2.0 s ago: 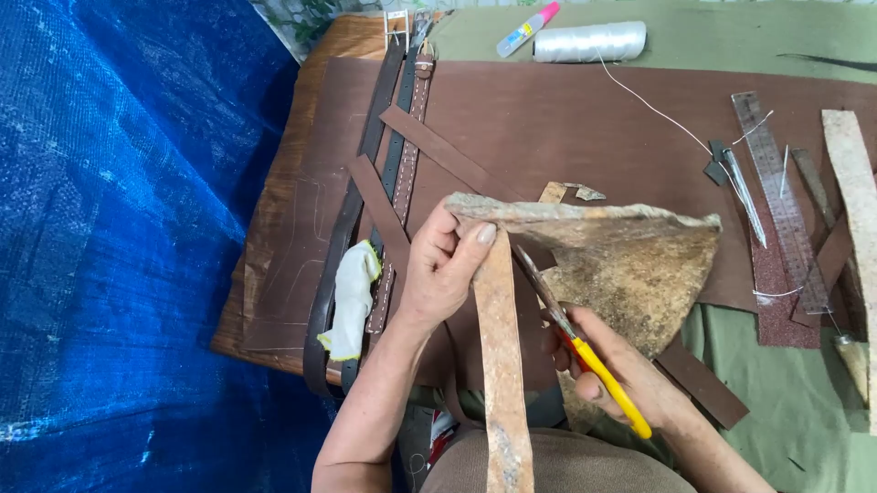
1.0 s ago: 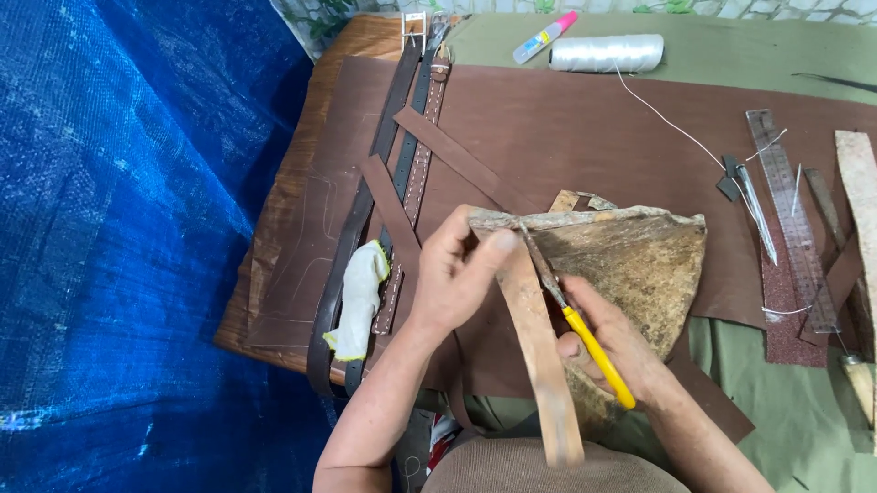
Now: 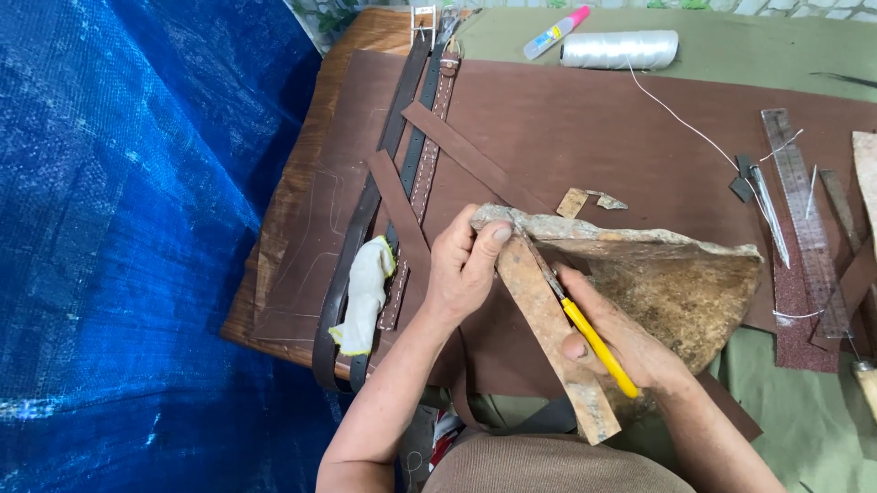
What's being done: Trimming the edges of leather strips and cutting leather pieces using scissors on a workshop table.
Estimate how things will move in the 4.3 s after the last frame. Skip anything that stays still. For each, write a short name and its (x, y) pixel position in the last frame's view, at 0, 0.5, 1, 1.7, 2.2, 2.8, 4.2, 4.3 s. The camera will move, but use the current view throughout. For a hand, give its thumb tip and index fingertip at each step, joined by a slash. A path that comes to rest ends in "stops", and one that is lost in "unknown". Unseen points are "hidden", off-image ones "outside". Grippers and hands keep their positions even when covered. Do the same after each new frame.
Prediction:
scissors with yellow and red handles: (569, 307) (564, 300) (562, 300) (561, 304) (558, 307) (555, 304) (551, 304) (544, 306)
large half-round tan hide piece: (658, 294) (646, 288) (640, 286) (642, 292) stops
short tan hide strip: (548, 323) (546, 326) (536, 310) (542, 327) (536, 325) (538, 333) (535, 341) (530, 344)
left hand: (503, 224)/(502, 237) (506, 221)/(492, 244) (511, 228)/(492, 248) (499, 244)/(492, 264) (503, 244)/(492, 263) (502, 250)/(492, 267) (500, 254)/(494, 270) (495, 255)/(491, 270)
right hand: (571, 348)/(556, 260) (546, 341)/(539, 266) (537, 304)/(539, 276) (539, 338)/(543, 287) (533, 312)/(539, 301) (535, 312)/(540, 287) (528, 315)/(527, 285) (518, 315)/(514, 285)

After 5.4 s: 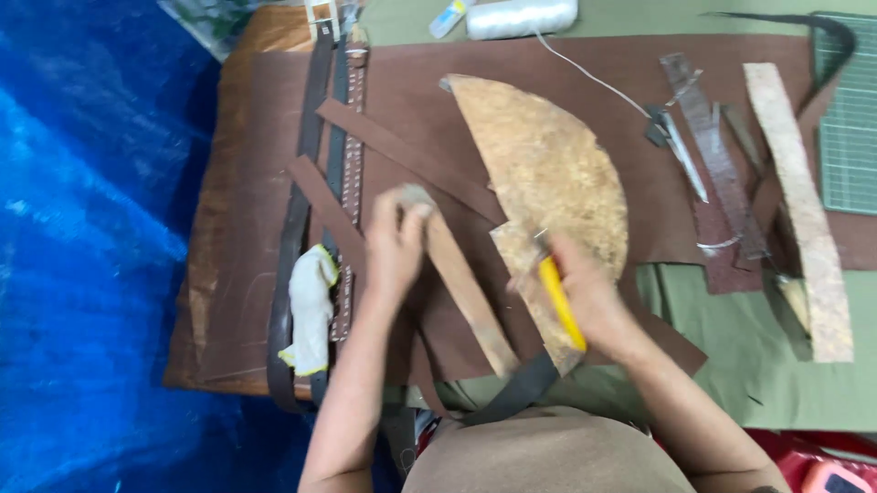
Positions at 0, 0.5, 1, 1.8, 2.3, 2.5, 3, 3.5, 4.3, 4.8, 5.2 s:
scissors with yellow and red handles: (548, 270) (641, 235) (660, 231) (662, 233) (654, 234) (652, 235) (652, 237) (622, 196) stops
large half-round tan hide piece: (551, 192) (550, 214) (511, 147) outside (787, 14) stops
short tan hide strip: (463, 285) (487, 235) (487, 235) (487, 235) (487, 235) (472, 253) (463, 252) (492, 260) (501, 265) (522, 276) (495, 276)
left hand: (422, 202)/(408, 188) (506, 181)/(482, 160) (461, 98)/(452, 97) (784, 14)/(765, 41) (455, 145)/(430, 116) (439, 178)/(400, 148) (422, 164)/(391, 139) (498, 155)/(492, 142) (537, 187)/(535, 172) (542, 197)/(532, 181) (544, 208)/(536, 204)
right hand: (509, 286)/(525, 253) (630, 245)/(646, 226) (626, 246)/(654, 221) (629, 249)/(652, 224) (627, 254)/(649, 223) (626, 255)/(647, 224) (628, 255)/(651, 223) (618, 218)/(635, 177) (539, 184)/(538, 179) (549, 185)/(548, 177) (540, 192)/(540, 188)

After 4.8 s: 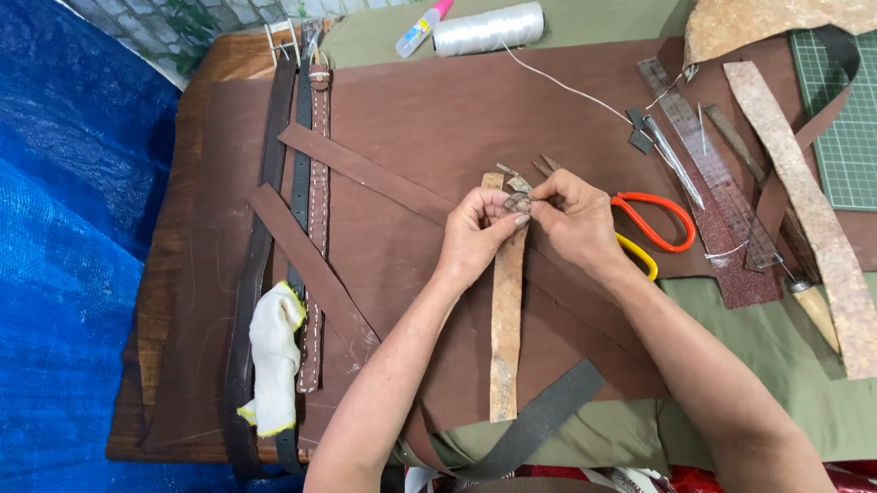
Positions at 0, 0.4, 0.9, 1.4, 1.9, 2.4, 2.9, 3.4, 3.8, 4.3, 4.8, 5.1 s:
scissors with yellow and red handles: (619, 219) (619, 219) (619, 219) (599, 209) (615, 191) (589, 242) (586, 244) (583, 246) (583, 248) (578, 250) stops
short tan hide strip: (507, 308) (477, 308) (462, 306) (462, 296) (453, 304) (441, 299) (446, 295) (455, 303) stops
left hand: (525, 217)/(513, 200) (529, 229)/(519, 225) (519, 225)/(513, 214) (493, 197)/(498, 191) (502, 205)/(491, 220) (493, 203)/(477, 219) (495, 202)/(484, 217) (513, 215)/(510, 227) (514, 217)/(508, 226) (511, 216)/(504, 228) (522, 227)/(514, 231) (518, 223)/(514, 230)
right hand: (531, 203)/(530, 195) (522, 211)/(522, 207) (527, 212)/(527, 203) (610, 230)/(623, 201) (637, 231)/(628, 186) (589, 276)/(578, 228) (589, 280)/(578, 230) (589, 284)/(572, 234) (596, 279)/(573, 239) (583, 279)/(573, 240) (588, 282)/(576, 244) (576, 282)/(572, 247)

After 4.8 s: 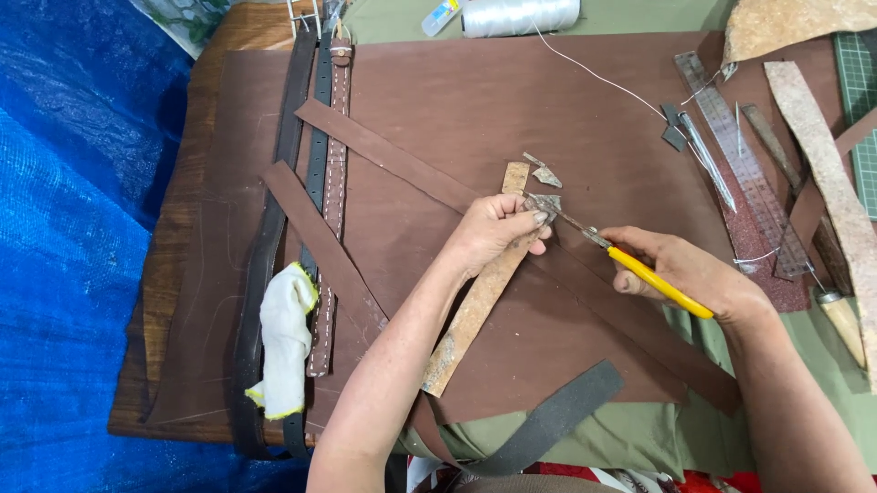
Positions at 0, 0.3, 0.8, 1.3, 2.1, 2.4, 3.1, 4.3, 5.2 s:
scissors with yellow and red handles: (611, 251) (606, 250) (607, 253) (604, 254) (646, 204) (650, 215) stops
short tan hide strip: (480, 297) (480, 298) (482, 300) (481, 300) (469, 269) (465, 266) (462, 266) (474, 251) (472, 217)
long pale hide strip: (841, 219) (841, 219) (841, 219) (841, 219) (841, 219) (841, 219) (841, 219) hidden (549, 299)
small rectangular hide scrap: (515, 177) (515, 177) (515, 177) (515, 177) (515, 177) (515, 177) (545, 214) (586, 171) (586, 171)
left hand: (544, 220)/(536, 224) (541, 216)/(536, 223) (548, 224)/(538, 230) (551, 225)/(542, 231) (480, 171)/(482, 162) (473, 166)/(474, 163) (469, 166)/(469, 166) (475, 165)/(474, 145) (414, 148)/(412, 134)
right hand: (610, 281)/(598, 241) (598, 280)/(593, 244) (595, 277)/(593, 241) (595, 281)/(592, 245) (645, 241)/(653, 189) (583, 228)/(557, 183) (557, 219)/(547, 211) unknown

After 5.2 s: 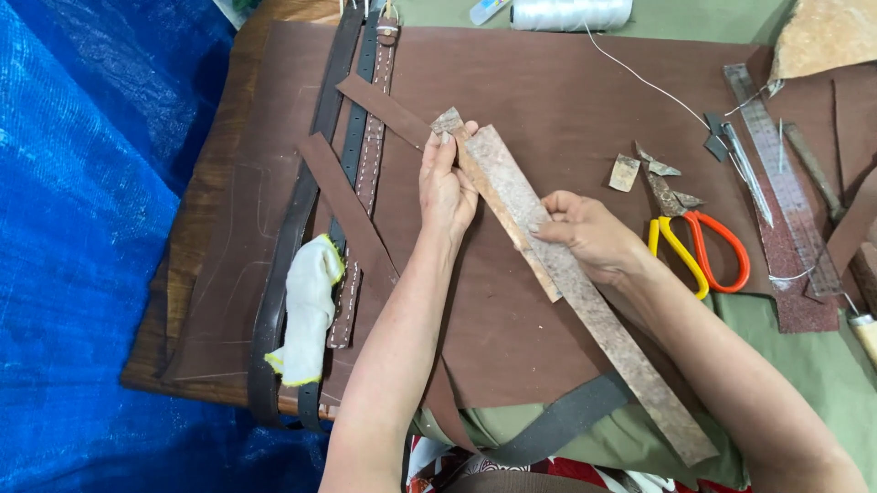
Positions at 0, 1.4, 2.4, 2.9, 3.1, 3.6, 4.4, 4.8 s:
scissors with yellow and red handles: (678, 220) (666, 215) (735, 203) (640, 179) (629, 169) (634, 159) (597, 191) (570, 206)
short tan hide strip: (499, 210) (426, 122) (448, 172) (438, 182) (440, 180) (464, 198) (435, 199) (429, 196)
long pale hide strip: (581, 290) (609, 226) stops
left hand: (449, 134)/(447, 121) (480, 144)/(470, 140) (521, 158)/(516, 154) (512, 158)/(495, 138) (522, 161)/(500, 144) (556, 181)/(531, 160) (525, 154)/(521, 160) (524, 149)/(516, 152)
right hand: (533, 230)/(535, 215) (641, 243)/(653, 212) (735, 196)/(693, 182) (624, 163)/(602, 199) (587, 189)/(604, 154) (586, 187)/(611, 138) (570, 206)/(583, 166) (554, 226)/(547, 193)

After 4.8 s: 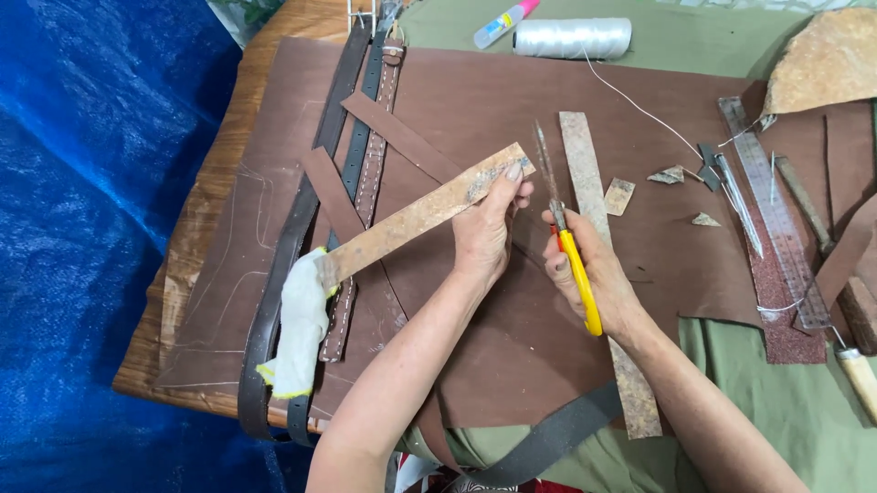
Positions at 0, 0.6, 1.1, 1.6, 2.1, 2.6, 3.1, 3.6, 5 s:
scissors with yellow and red handles: (563, 231) (556, 239) (556, 240) (559, 239) (558, 241) (559, 243) (563, 245) (566, 248) (576, 244)
short tan hide strip: (426, 214) (421, 215) (418, 219) (419, 217) (420, 218) (420, 217) (428, 219) (429, 219) (448, 224)
left hand: (521, 172)/(514, 175) (521, 166)/(513, 174) (525, 172)/(518, 178) (527, 174)/(520, 183) (529, 176)/(522, 185) (527, 179)/(520, 189) (538, 185)/(529, 188) (539, 184)/(530, 194) (556, 204)/(548, 211)
right hand: (548, 249)/(543, 215) (544, 258)/(537, 222) (553, 253)/(534, 226) (551, 249)/(536, 230) (541, 255)/(535, 234) (544, 254)/(541, 232) (541, 257)/(542, 237) (545, 249)/(545, 242) (553, 243)/(560, 245)

